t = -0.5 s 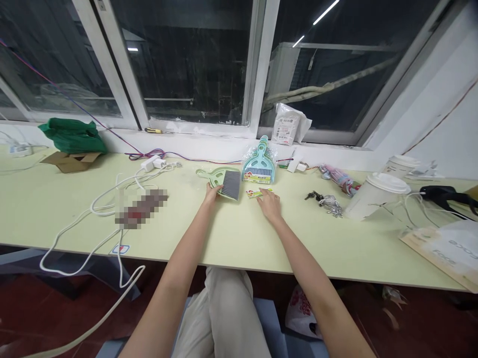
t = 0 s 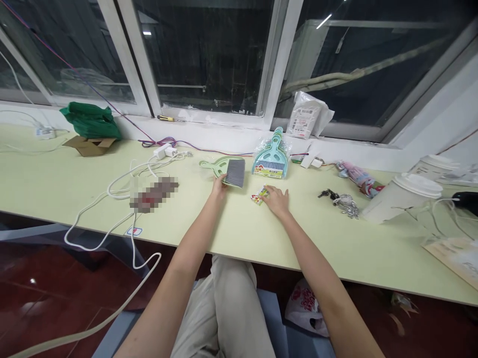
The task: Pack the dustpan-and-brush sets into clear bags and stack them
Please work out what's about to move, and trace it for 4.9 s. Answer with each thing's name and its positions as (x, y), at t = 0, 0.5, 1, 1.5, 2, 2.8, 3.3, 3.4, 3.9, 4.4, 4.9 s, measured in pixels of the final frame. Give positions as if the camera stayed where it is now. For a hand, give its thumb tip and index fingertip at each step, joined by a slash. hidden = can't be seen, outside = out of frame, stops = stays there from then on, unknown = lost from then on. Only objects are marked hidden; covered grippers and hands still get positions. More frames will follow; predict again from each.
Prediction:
green dustpan-and-brush set: (244, 177) (253, 180) (255, 181) (256, 179) (260, 181) (262, 186) (254, 185) (254, 185) (259, 176) (262, 174) (266, 173)
colorful paper label: (260, 196) (267, 178) (259, 184) (260, 183) (264, 184) (266, 188) (259, 187) (259, 187) (263, 179) (266, 180) (269, 179)
clear plastic bag: (200, 171) (200, 171) (200, 171) (200, 171) (212, 170) (218, 177) (229, 171) (233, 173) (237, 163) (253, 167) (266, 171)
right hand: (262, 194)/(263, 191) (273, 180)/(272, 173) (259, 188)/(259, 179) (261, 187)/(264, 183) (266, 187)/(270, 183) (268, 190)/(272, 186) (259, 189)/(264, 185) (260, 188)/(264, 184) (265, 183)/(270, 181) stops

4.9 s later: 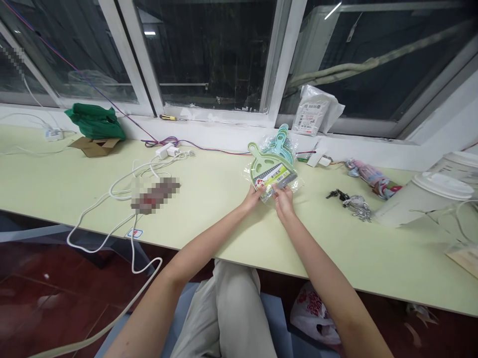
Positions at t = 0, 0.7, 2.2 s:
green dustpan-and-brush set: (270, 173) (257, 177) (280, 163)
colorful paper label: (273, 180) (258, 181) (278, 172)
clear plastic bag: (270, 173) (258, 177) (276, 159)
left hand: (267, 184)/(264, 178) (248, 185)/(251, 180) (266, 171)/(264, 162)
right hand: (272, 183)/(277, 181) (275, 185)/(272, 184) (285, 173)/(301, 164)

